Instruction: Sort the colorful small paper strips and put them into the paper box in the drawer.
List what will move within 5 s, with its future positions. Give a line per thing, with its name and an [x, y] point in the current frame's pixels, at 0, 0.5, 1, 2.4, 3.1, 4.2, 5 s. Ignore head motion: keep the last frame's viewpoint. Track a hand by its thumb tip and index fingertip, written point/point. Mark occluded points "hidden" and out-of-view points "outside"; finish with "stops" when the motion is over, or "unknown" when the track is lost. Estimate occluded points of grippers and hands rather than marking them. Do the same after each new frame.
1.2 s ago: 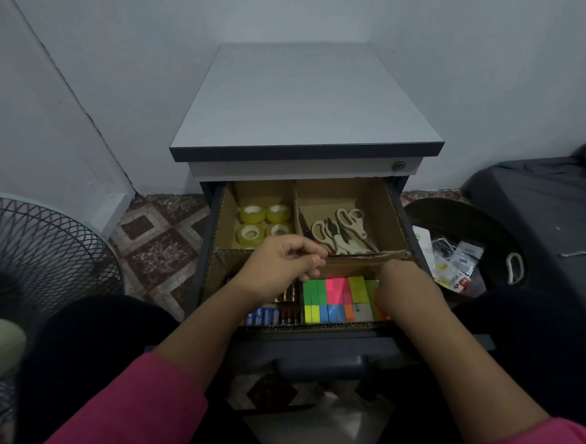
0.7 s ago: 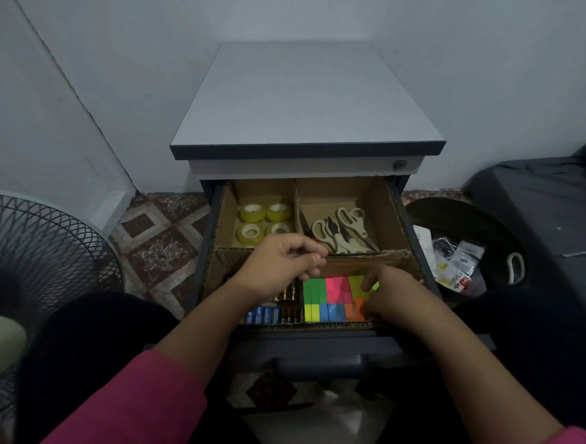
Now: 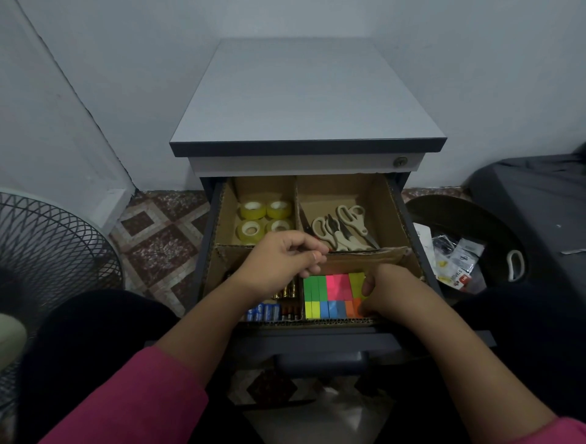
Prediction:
orange paper strip pad: hidden hidden [380, 308] [369, 308] stops
right hand: [364, 306]/[366, 297] [362, 305]/[364, 298] [386, 280]/[380, 288] [373, 301]/[374, 296] [389, 280]/[382, 285] [373, 296]/[363, 301] [384, 272]/[377, 279]

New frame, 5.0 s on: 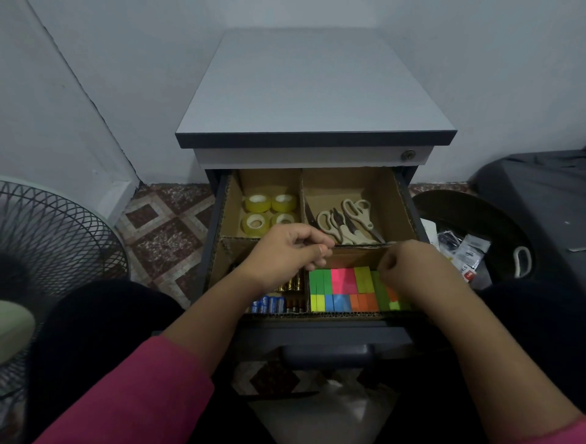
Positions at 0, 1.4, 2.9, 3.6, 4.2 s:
gray drawer with dark handle: [326, 334] [326, 334] [326, 334] [322, 333] [320, 294]
left hand: [322, 249]/[332, 246] [323, 249]/[333, 245] [321, 259]/[326, 261] [297, 374]/[301, 331] [304, 328]/[306, 290]
right hand: [391, 266]/[383, 274] [366, 306]/[359, 292] [345, 283]/[344, 285] [347, 384]/[327, 327] [341, 328]/[320, 288]

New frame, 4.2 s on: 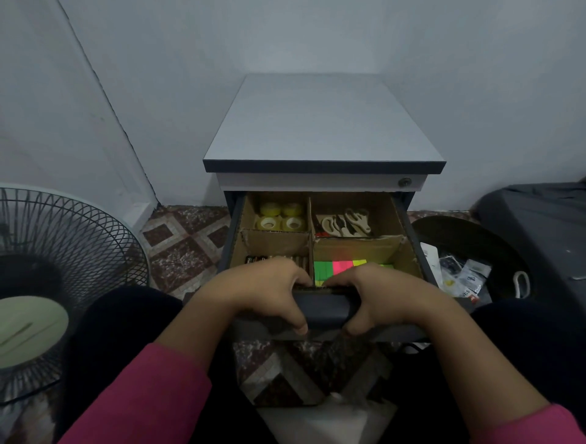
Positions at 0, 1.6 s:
gray drawer with dark handle: [324, 304] [318, 209]
left hand: [309, 331]/[312, 299] [273, 207]/[274, 202]
right hand: [343, 333]/[324, 297] [341, 207]/[348, 211]

